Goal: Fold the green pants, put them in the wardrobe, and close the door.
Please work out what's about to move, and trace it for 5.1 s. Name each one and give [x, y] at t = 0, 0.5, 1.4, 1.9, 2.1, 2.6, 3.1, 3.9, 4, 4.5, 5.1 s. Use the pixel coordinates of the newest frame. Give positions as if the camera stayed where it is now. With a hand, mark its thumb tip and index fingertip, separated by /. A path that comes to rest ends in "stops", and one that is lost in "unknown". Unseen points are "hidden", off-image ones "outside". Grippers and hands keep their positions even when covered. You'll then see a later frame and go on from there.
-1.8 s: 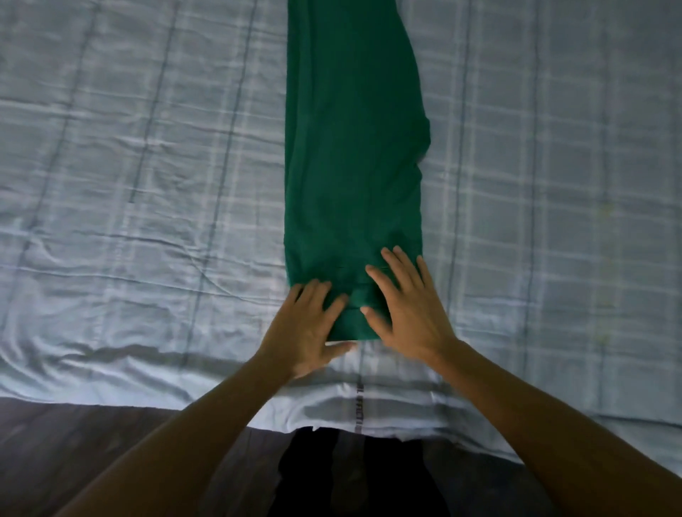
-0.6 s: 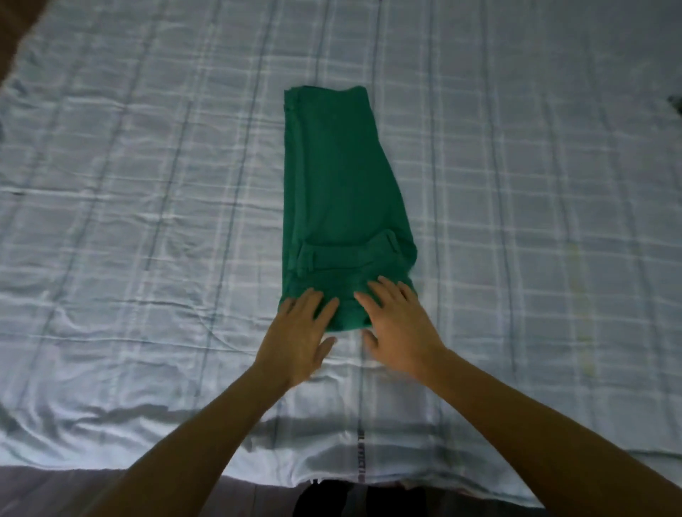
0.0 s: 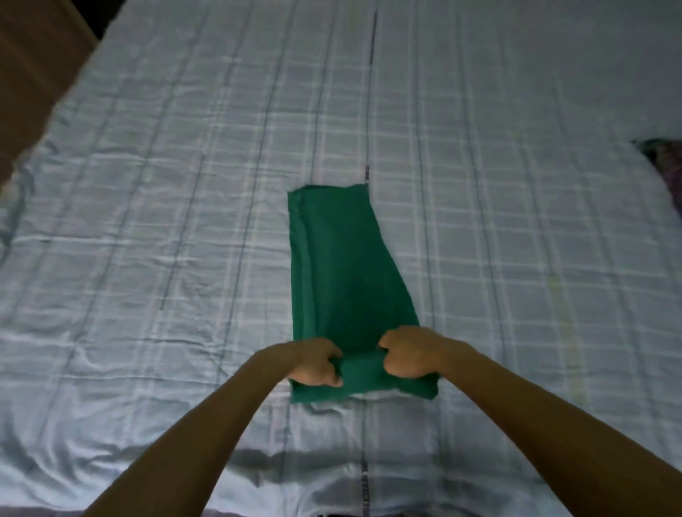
green pants: [352, 296] [347, 264] [346, 278] [346, 274] [350, 260] [24, 178] hidden hidden hidden hidden hidden
left hand: [341, 377]/[339, 373] [328, 347]/[329, 310] [341, 334]/[327, 285] [325, 315]/[330, 289] [323, 304]/[332, 268] outside unknown
right hand: [391, 361]/[385, 357] [372, 343]/[362, 302] [349, 331]/[347, 272] [372, 316]/[356, 277] [381, 291]/[359, 258] [141, 198]/[39, 149] unknown

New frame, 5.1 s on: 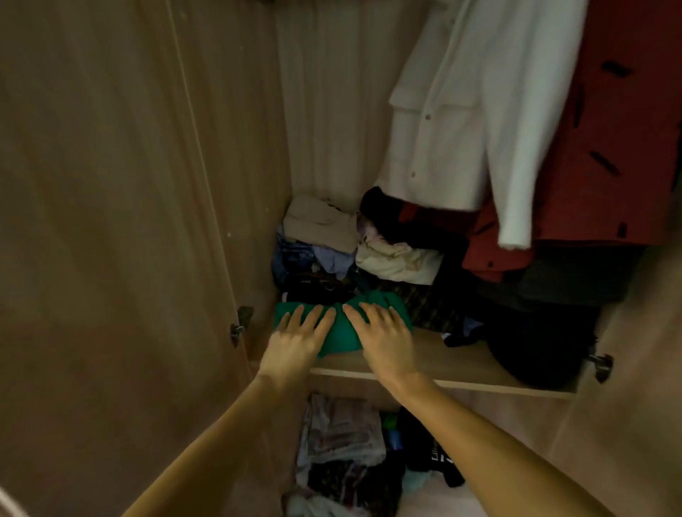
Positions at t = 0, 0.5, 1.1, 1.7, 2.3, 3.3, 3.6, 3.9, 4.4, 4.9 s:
green pants: [341, 324] [327, 297] [328, 304] [328, 304] [328, 304] hidden hidden hidden hidden hidden
wooden wardrobe door: [107, 256] [107, 256] [107, 256] [107, 256] [107, 256] [208, 300] [277, 271] [290, 222] [288, 209] [312, 249]
left hand: [312, 364]/[325, 318] [307, 351]/[307, 317] [303, 373]/[298, 361] outside outside outside/[166, 414] [339, 445]/[331, 361] [393, 377]/[386, 309] [398, 326]/[392, 284] [458, 462]/[454, 422]
right hand: [367, 336]/[352, 310] [338, 328]/[339, 301] [333, 362]/[337, 340] outside outside [204, 468]/[208, 438] [320, 432]/[324, 402] [398, 369]/[398, 350] [422, 324]/[420, 310] [491, 472]/[486, 447]

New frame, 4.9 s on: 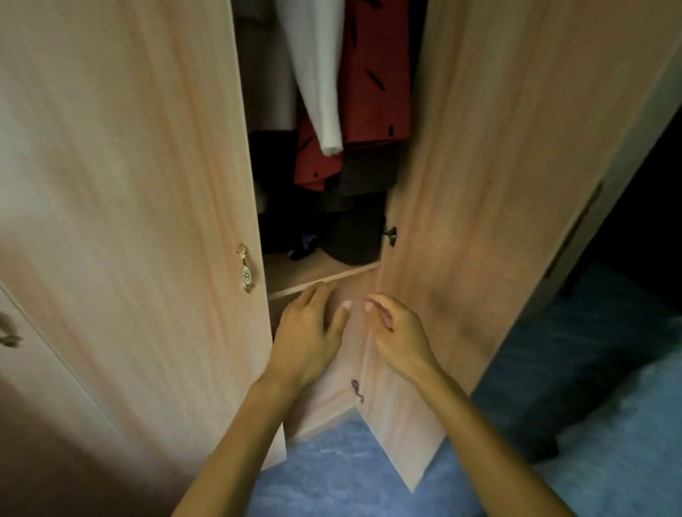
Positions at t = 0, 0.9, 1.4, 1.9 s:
wooden wardrobe door: [496, 192] [584, 139] [531, 149] [396, 120]
left hand: [349, 302]/[336, 287] [519, 315]/[487, 291] [457, 310]/[436, 288] [312, 256]/[285, 248]
right hand: [366, 306]/[359, 295] [548, 264]/[552, 249] [459, 301]/[463, 242] [311, 264]/[312, 212]

